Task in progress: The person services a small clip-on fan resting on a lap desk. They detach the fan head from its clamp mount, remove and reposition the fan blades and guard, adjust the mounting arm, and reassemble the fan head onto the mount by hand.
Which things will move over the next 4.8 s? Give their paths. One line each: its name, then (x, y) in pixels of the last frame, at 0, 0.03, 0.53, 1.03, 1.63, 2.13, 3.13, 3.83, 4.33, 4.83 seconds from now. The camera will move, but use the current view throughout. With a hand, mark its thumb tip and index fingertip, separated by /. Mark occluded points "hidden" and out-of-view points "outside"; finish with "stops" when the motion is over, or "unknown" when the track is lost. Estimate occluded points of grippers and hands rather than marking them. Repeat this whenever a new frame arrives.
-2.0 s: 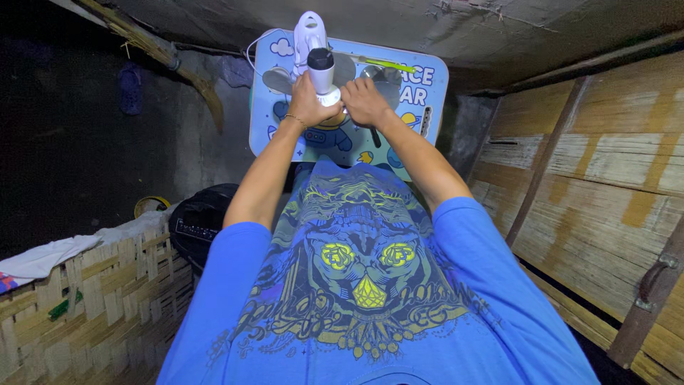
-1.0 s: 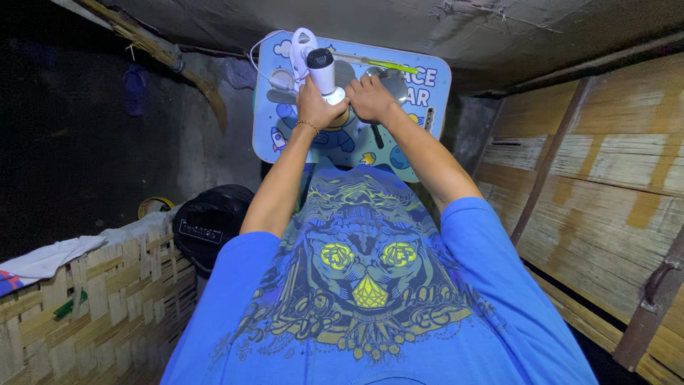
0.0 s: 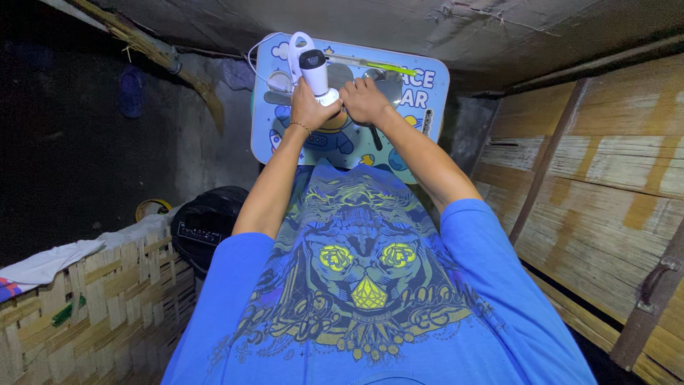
white clip-on fan body: (315, 78) (316, 78) (318, 72) (323, 69) (324, 76) (324, 76) (325, 72) (323, 76) (323, 90) (308, 102)
translucent gray fan blade: (379, 91) (380, 91) (381, 90) (387, 89) (387, 93) (385, 91) (385, 92) (391, 81) (399, 93) (392, 100)
translucent gray fan blade: (279, 98) (279, 98) (279, 90) (283, 89) (283, 95) (283, 94) (283, 88) (288, 86) (290, 93) (285, 110)
left hand: (346, 96)/(314, 72) (346, 96)/(314, 71) (346, 94)/(317, 66) (352, 89)/(322, 64) (353, 95)/(325, 67) (353, 94)/(323, 68) (355, 92)/(323, 63) (352, 94)/(326, 64) (348, 109)/(325, 84) (335, 120)/(316, 100)
right hand: (341, 101)/(341, 93) (341, 102)/(342, 93) (341, 99)/(341, 92) (348, 94)/(349, 86) (350, 99)/(351, 92) (348, 99)/(349, 90) (348, 95)/(346, 86) (361, 102)/(350, 85) (371, 102)/(372, 74) (359, 111)/(362, 80)

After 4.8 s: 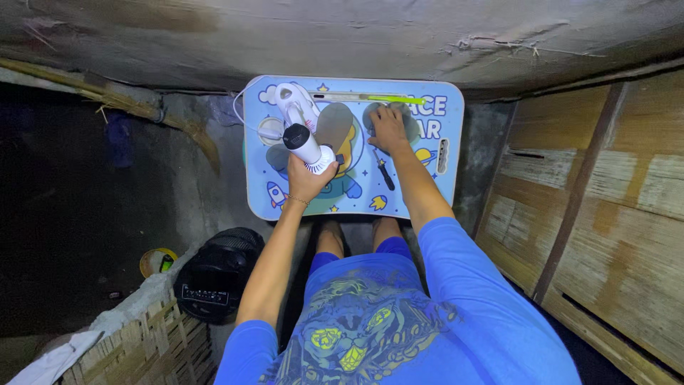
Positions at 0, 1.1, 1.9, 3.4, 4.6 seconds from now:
white clip-on fan body: (305, 147) (314, 134) (331, 107) (326, 118) (319, 118)
translucent gray fan blade: (335, 126) (390, 110) (411, 107) (399, 128) (399, 121)
translucent gray fan blade: (279, 158) hidden (379, 86) (363, 106) (355, 108)
left hand: (337, 162)/(314, 142) (343, 149)/(337, 122) (365, 94)/(363, 104) (360, 122)/(344, 119) (353, 121)/(339, 118)
right hand: (362, 141)/(362, 107) (359, 167)/(348, 138) (370, 129)/(371, 101) (368, 154)/(363, 125) (357, 135)/(356, 124)

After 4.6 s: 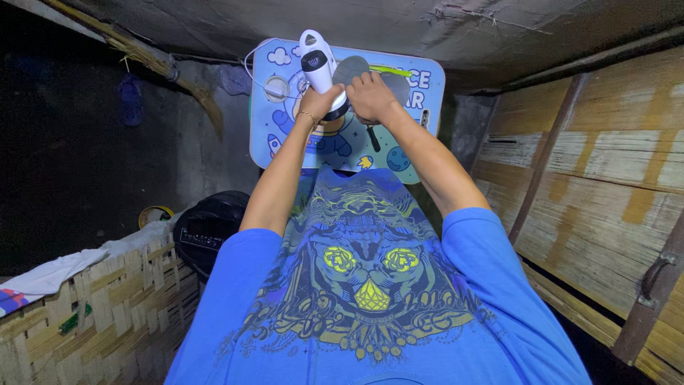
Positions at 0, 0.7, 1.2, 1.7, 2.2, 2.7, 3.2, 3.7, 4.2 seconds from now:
white clip-on fan body: (320, 77) (318, 75) (314, 76) (315, 72) (320, 71) (319, 68) (319, 69) (319, 70) (316, 60)
translucent gray fan blade: (351, 71) (347, 74) (344, 72) (345, 66) (346, 63) (347, 63) (348, 68) (344, 76) (337, 76)
left hand: (348, 80)/(336, 81) (343, 78)/(323, 73) (334, 75)/(317, 72) (341, 69)/(321, 68) (356, 81)/(322, 64) (352, 78)/(322, 59) (351, 80)/(325, 62) (354, 79)/(324, 64) (350, 75)/(326, 67)
right hand: (352, 98)/(351, 89) (346, 96)/(344, 85) (345, 97)/(345, 89) (346, 91)/(346, 83) (347, 84)/(346, 79) (344, 83)/(344, 77) (347, 89)/(347, 81) stops

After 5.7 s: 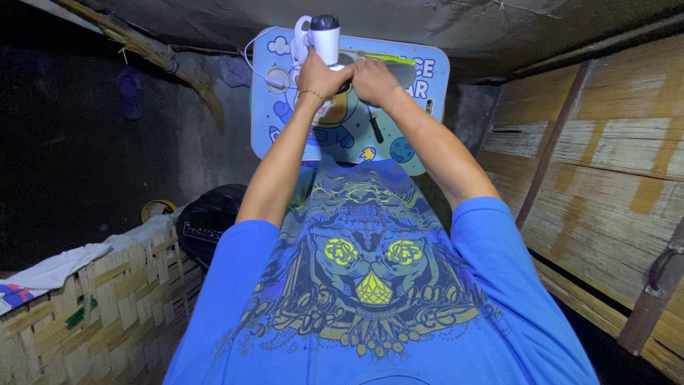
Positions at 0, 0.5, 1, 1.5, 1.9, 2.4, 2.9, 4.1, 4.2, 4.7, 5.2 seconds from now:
white clip-on fan body: (325, 50) (319, 55) (324, 55) (326, 52) (324, 57) (313, 60) (301, 89) (293, 94) (293, 93) (303, 74) (314, 64)
translucent gray fan blade: (394, 75) (388, 82) (396, 79) (395, 78) (396, 78) (400, 71) (402, 75) (379, 76) stops
translucent gray fan blade: (345, 61) (344, 61) (350, 58) (353, 53) (350, 58) (349, 56) (337, 68) (349, 74) (348, 75) (372, 92) (380, 90)
left hand: (358, 64)/(321, 48) (351, 73)/(322, 54) (356, 72)/(327, 52) (355, 69)/(328, 47) (353, 79)/(329, 50) (345, 73)/(326, 62) (332, 99)/(314, 83) (320, 109)/(302, 89) (320, 108)/(301, 88) (322, 95)/(321, 70) (350, 67)/(335, 65)
right hand: (352, 75)/(349, 69) (349, 96)/(346, 79) (354, 102)/(352, 77) (356, 98)/(353, 75) (360, 102)/(350, 81) (382, 95)/(372, 43) (381, 108)/(365, 69) (364, 90)/(368, 63) (379, 60)/(387, 42) (357, 111)/(343, 82) (359, 102)/(364, 71)

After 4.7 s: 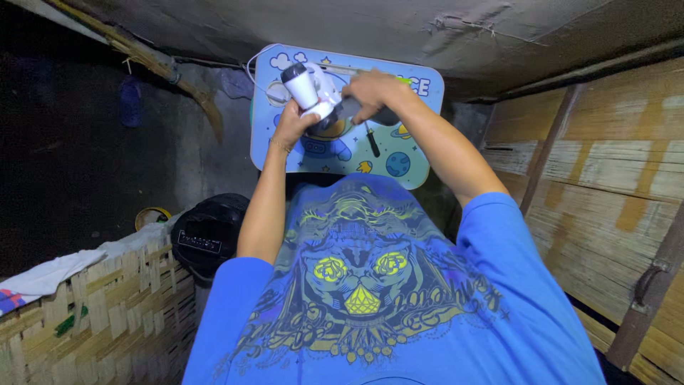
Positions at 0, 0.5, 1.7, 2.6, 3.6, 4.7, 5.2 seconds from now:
white clip-on fan body: (306, 91) (317, 82) (324, 81) (324, 81) (321, 79) (322, 86) (321, 86)
left hand: (324, 112)/(323, 88) (351, 86)/(337, 84) (353, 96)/(326, 76) (351, 99)/(328, 77) (348, 99)/(326, 75) (329, 71)/(319, 79) (327, 74)/(319, 81)
right hand: (356, 127)/(343, 99) (358, 119)/(364, 90) (350, 125)/(347, 107) (348, 126)/(346, 108) (343, 125)/(344, 105) (349, 127)/(352, 108) (346, 128)/(347, 108)

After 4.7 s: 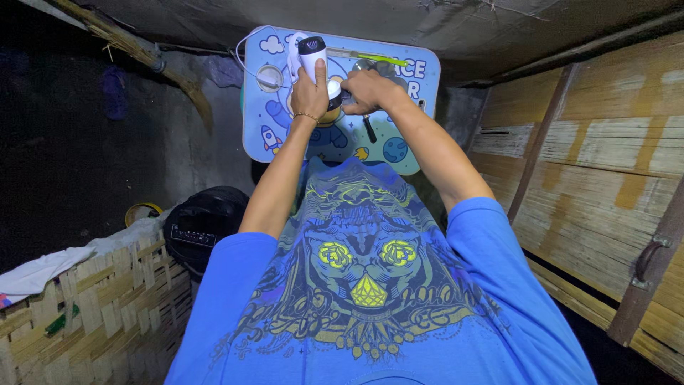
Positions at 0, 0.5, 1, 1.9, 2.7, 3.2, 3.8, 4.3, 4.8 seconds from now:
white clip-on fan body: (315, 68) (313, 68) (316, 69) (321, 68) (321, 66) (319, 66) (316, 77) (299, 78) (286, 92)
translucent gray fan blade: (374, 96) (372, 98) (372, 97) (375, 99) (372, 99) (374, 95) (379, 96) (391, 90) (380, 98)
left hand: (322, 51)/(311, 62) (320, 54)/(311, 63) (329, 57)/(310, 65) (347, 91)/(315, 64) (349, 88)/(319, 62) (351, 81)/(316, 64) (311, 47)/(315, 61) (292, 48)/(306, 64) (265, 68)/(288, 74)
right hand: (344, 111)/(346, 92) (340, 113)/(341, 91) (341, 114)/(344, 95) (347, 114)/(348, 97) (343, 114)/(341, 95) (341, 112)/(343, 93) (349, 112)/(341, 91) (360, 104)/(359, 76) (360, 117)/(361, 91)

